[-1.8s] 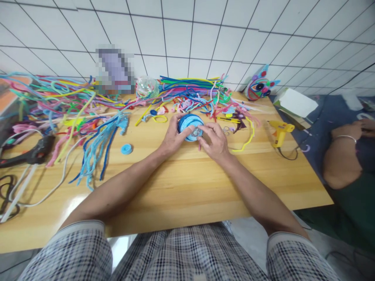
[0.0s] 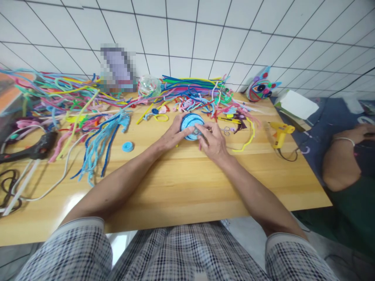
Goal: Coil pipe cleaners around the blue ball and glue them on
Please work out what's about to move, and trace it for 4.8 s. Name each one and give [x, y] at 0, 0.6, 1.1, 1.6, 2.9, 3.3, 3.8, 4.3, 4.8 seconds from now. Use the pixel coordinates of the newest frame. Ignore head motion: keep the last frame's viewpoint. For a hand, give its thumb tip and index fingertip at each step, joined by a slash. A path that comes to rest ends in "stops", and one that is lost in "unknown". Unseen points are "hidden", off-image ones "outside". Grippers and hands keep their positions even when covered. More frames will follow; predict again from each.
yellow hot glue gun: [281, 130] [281, 130] [281, 130] [281, 130] [281, 130] [282, 132] [280, 117] [223, 137] [214, 138]
left hand: [193, 129]/[190, 114] [193, 130]/[190, 113] [196, 131]/[190, 113] [194, 132]/[195, 124] [195, 131]/[192, 117] stops
right hand: [199, 136]/[193, 125] [199, 136]/[193, 124] [202, 134]/[193, 123] [200, 134]/[196, 123] [247, 115]/[248, 108] [277, 133]/[287, 133] [259, 123]/[260, 120] [221, 139]/[218, 131] [215, 140]/[212, 133]

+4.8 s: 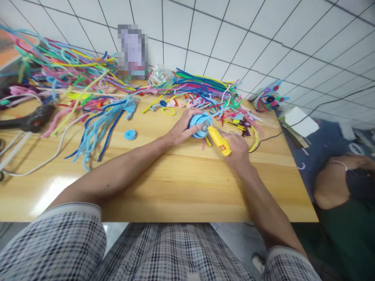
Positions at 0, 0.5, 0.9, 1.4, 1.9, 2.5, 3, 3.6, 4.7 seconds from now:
right hand: [220, 142]/[217, 135] [220, 142]/[217, 136] [220, 142]/[216, 136] [218, 142]/[215, 136] [219, 142]/[216, 136] [217, 143]/[214, 137] [217, 143]/[215, 137] [216, 144]/[216, 141] [216, 143]/[219, 144]

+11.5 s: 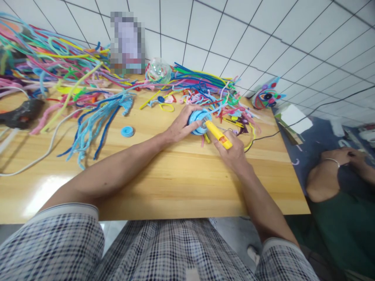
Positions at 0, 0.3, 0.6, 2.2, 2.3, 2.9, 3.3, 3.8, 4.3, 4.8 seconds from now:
yellow hot glue gun: [219, 135] [221, 134] [221, 135] hidden [274, 135] stops

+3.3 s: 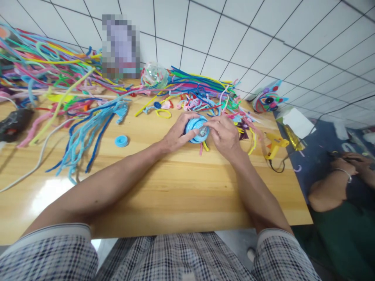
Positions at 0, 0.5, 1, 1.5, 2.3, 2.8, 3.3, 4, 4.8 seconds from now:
right hand: [211, 127]/[201, 126] [205, 128]/[201, 127] [203, 127]/[204, 130] [205, 128]/[204, 129] [207, 129]/[203, 129] [208, 128]/[203, 129] [208, 129]/[201, 130] [203, 130]/[204, 130] [205, 129]/[203, 130]

